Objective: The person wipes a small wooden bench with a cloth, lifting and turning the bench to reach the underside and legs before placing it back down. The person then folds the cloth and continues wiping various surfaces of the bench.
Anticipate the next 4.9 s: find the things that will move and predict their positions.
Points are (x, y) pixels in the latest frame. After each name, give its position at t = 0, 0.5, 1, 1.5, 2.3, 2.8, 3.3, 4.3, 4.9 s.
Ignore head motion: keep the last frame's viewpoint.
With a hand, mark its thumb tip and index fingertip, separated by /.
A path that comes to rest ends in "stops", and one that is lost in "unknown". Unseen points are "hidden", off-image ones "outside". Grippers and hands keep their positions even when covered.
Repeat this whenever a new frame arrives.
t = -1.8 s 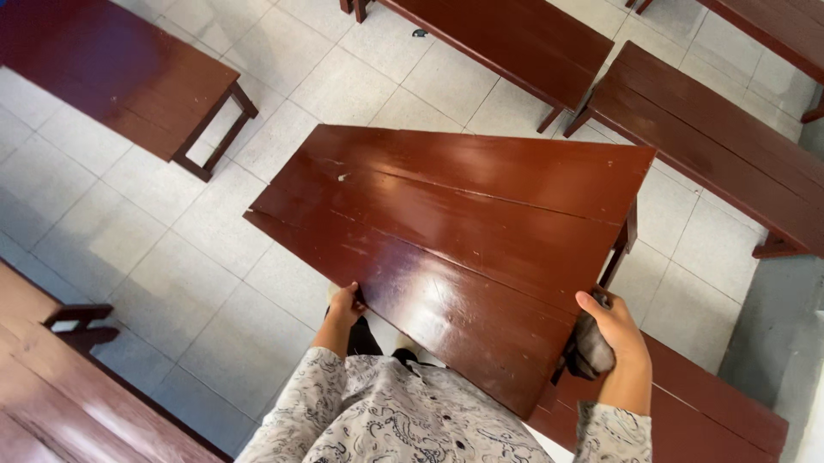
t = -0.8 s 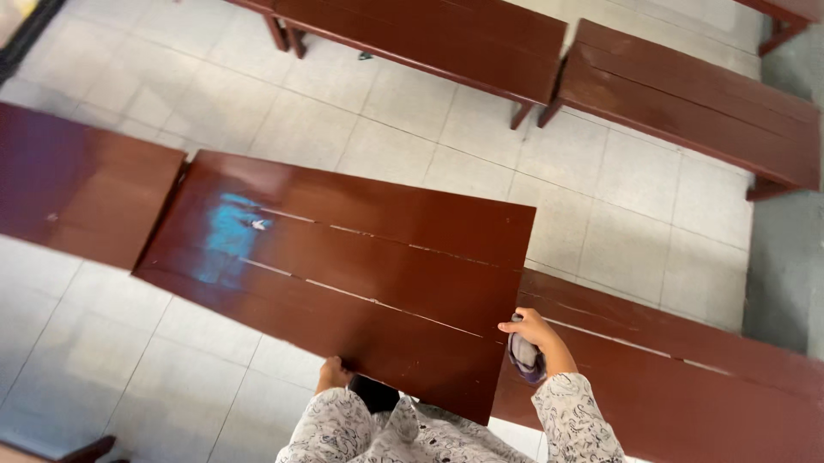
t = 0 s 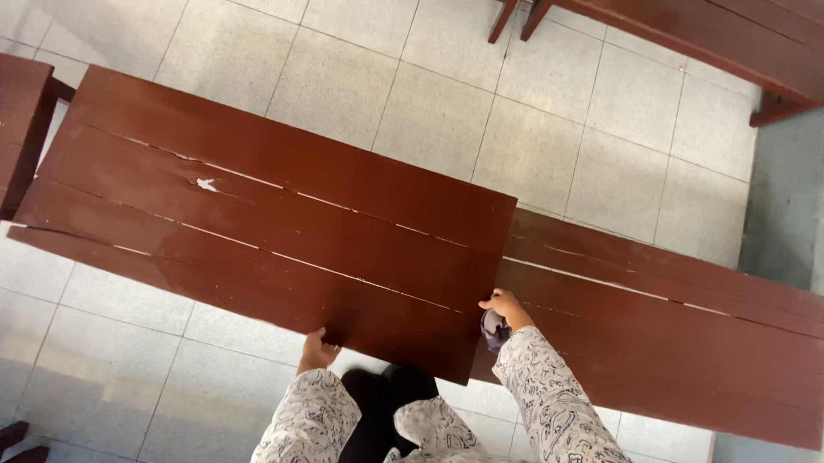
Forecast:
brown wooden bench with white chip mark: (277, 221) (269, 214) (270, 212) (284, 195) stops
purple and white plaid cloth: (494, 328) (484, 313) (480, 277) (444, 293) (221, 298) (137, 179) outside outside outside
left hand: (327, 316)/(335, 323) (316, 314)/(328, 330) (330, 310)/(334, 317) (334, 312)/(334, 318) outside/(39, 431) outside outside outside outside
right hand: (477, 298)/(489, 291) (471, 293)/(482, 291) (464, 267)/(468, 257) (424, 271)/(425, 264) (244, 245)/(224, 243) (145, 119)/(119, 118) outside outside outside

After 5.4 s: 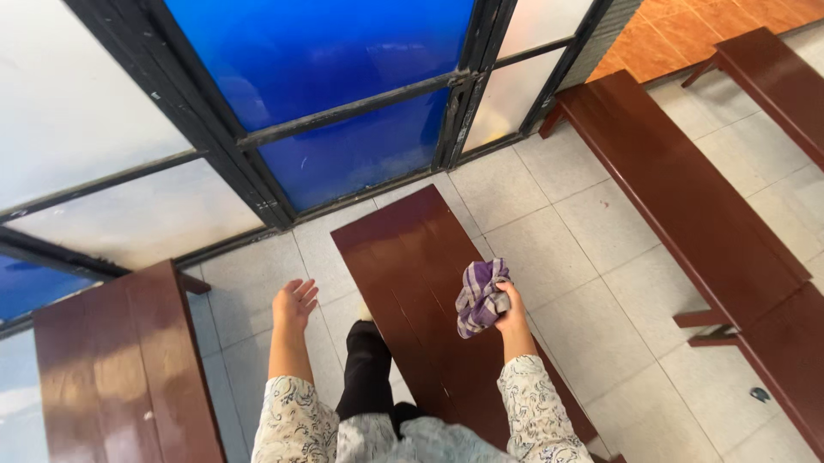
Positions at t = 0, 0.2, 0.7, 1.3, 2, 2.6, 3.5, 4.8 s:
small glossy brown wooden bench: (431, 315) (431, 315) (420, 301) (421, 291) (466, 255) (425, 222) (409, 210) (414, 196)
purple and white plaid cloth: (482, 297) (467, 277) (473, 267) (481, 264) (523, 243) (484, 195) (437, 153) (385, 142)
left hand: (292, 282)/(301, 280) (320, 260)/(323, 264) (353, 253)/(352, 261) (344, 256)/(344, 264) (355, 230)/(355, 233) (317, 185)/(317, 191) (319, 173)/(297, 159) (316, 179)/(309, 153)
right hand: (497, 282)/(488, 276) (476, 254)/(472, 256) (471, 254)/(471, 261) (485, 248)/(482, 252) (536, 223)/(529, 216) (494, 176)/(491, 176) (431, 135)/(442, 131) (366, 143)/(388, 115)

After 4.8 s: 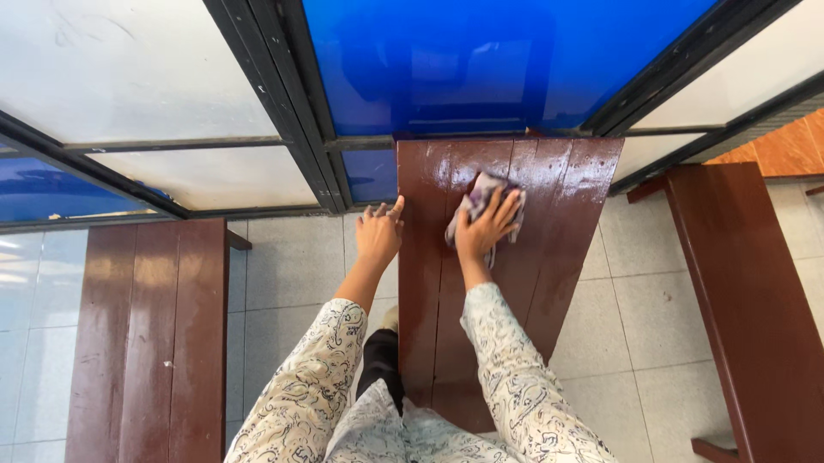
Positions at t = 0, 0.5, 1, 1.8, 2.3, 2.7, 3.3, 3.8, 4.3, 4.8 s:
purple and white plaid cloth: (484, 211) (429, 243) (423, 173) (521, 207) (540, 163) (490, 247) (561, 220) (550, 251) (578, 279) (544, 317)
left hand: (399, 224)/(401, 197) (390, 156)/(400, 159) (350, 138)/(400, 156) (408, 180)/(394, 161) (407, 179)/(397, 166) (406, 180)/(396, 165) (404, 182)/(396, 166) (481, 187)/(468, 158) (544, 267)/(538, 266) (599, 295)/(594, 294)
right hand: (463, 205)/(499, 186) (403, 269)/(408, 234) (392, 190)/(409, 150) (519, 192)/(558, 188) (544, 148)/(581, 133) (475, 240)/(503, 223) (561, 206)/(596, 203) (595, 260)/(597, 248) (618, 307)/(612, 286) (549, 359)/(553, 338)

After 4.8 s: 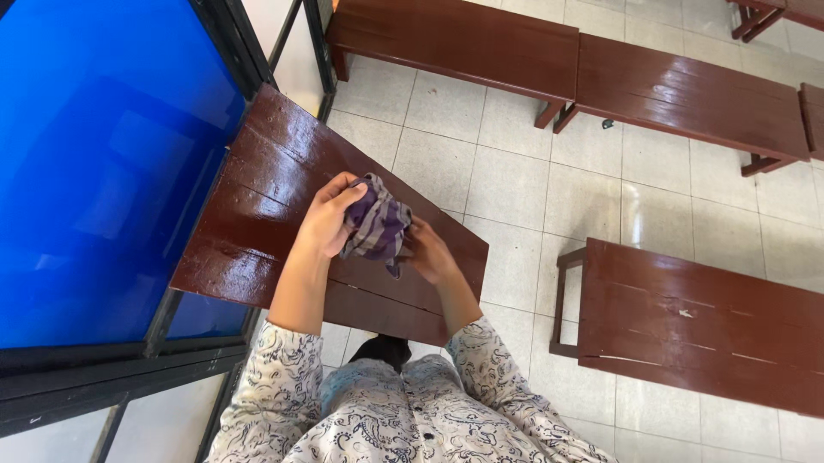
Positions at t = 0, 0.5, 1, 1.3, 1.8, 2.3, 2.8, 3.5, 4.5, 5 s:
purple and white plaid cloth: (376, 224) (299, 215) (285, 224) (278, 225) (317, 184) (352, 222) (363, 239) (357, 301) (470, 267) (414, 236)
left hand: (362, 185)/(360, 188) (235, 186)/(232, 186) (228, 212)/(222, 208) (223, 209)/(220, 205) (216, 154)/(210, 147) (205, 128)/(197, 124) (176, 135)/(170, 131) (188, 156)/(190, 155) (445, 291)/(434, 265) (337, 146)/(332, 145)
right hand: (414, 228)/(404, 216) (465, 270)/(454, 266) (341, 250)/(342, 237) (327, 237)/(326, 232) (443, 159)/(444, 157) (472, 201)/(483, 190) (549, 216)/(552, 208) (575, 291)/(561, 285) (517, 234)/(518, 217) (541, 171)/(548, 159)

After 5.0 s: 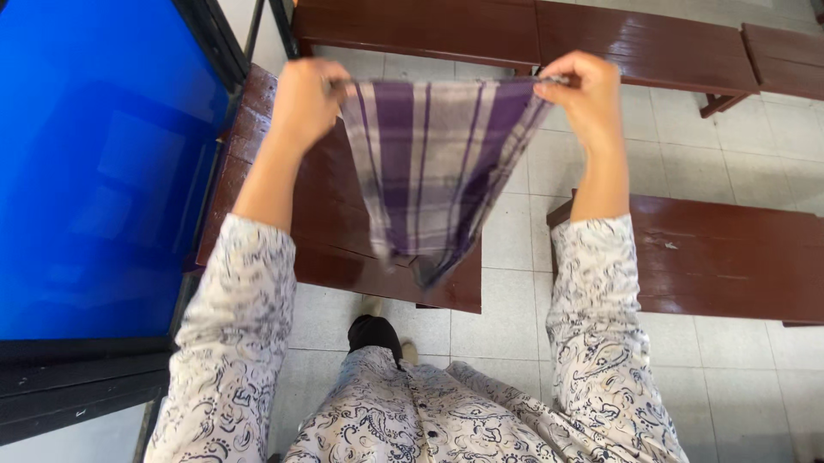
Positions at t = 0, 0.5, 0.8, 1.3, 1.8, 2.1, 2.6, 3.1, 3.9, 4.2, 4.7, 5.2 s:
purple and white plaid cloth: (431, 167) (286, 13) (259, 160) (308, 206) (340, 209) (353, 206) (325, 101) (252, 165) (263, 192) (262, 194) (319, 177) (364, 181)
left hand: (352, 89)/(346, 89) outside (161, 244)/(163, 227) (274, 148)/(274, 144) (316, 160)/(313, 143) (328, 173)/(322, 170) (264, 110)/(260, 83) (199, 145)/(192, 129) (227, 186)/(227, 169) (252, 208)/(232, 208) (288, 191)/(294, 172) (281, 178)/(255, 151)
right hand: (538, 87)/(544, 74) (443, 42)/(456, 32) (373, 221)/(375, 212) (361, 197)/(365, 198) (374, 202)/(376, 209) (375, 187)/(379, 189) (390, 122)/(392, 109) (310, 140)/(314, 131) (296, 183)/(292, 159) (293, 185)/(293, 175) (329, 167)/(323, 156) (359, 172)/(371, 159)

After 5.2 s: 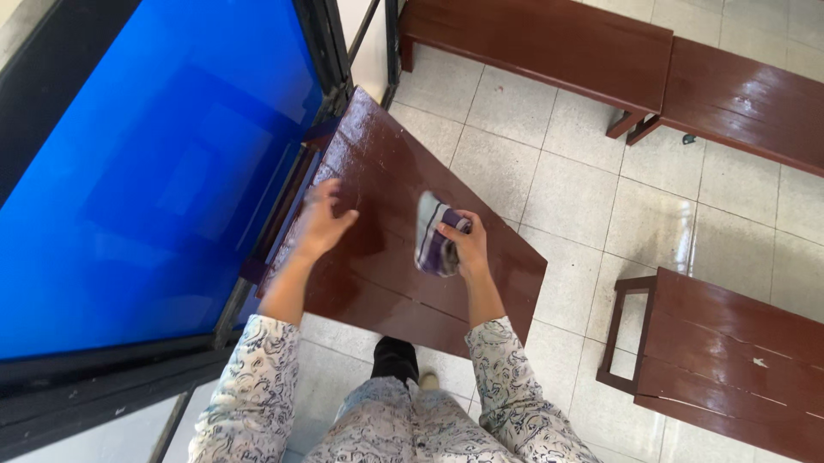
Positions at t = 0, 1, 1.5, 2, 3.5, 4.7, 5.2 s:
small glossy brown wooden bench: (399, 244) (403, 240) (438, 231) (465, 235) (508, 255) (520, 223) (504, 226)
purple and white plaid cloth: (439, 235) (449, 222) (456, 125) (460, 237) (471, 304) (468, 261) (422, 262)
left hand: (354, 214)/(335, 181) (319, 215)/(296, 211) (375, 201)/(357, 188) (423, 228)/(404, 197) (489, 261)/(466, 221) (470, 219)/(493, 186) (487, 189)/(473, 185)
right hand: (437, 226)/(452, 211) (439, 202)/(460, 197) (436, 133)/(456, 114) (437, 239)/(458, 219) (448, 329)/(476, 302) (444, 262)/(484, 260) (398, 275)/(434, 256)

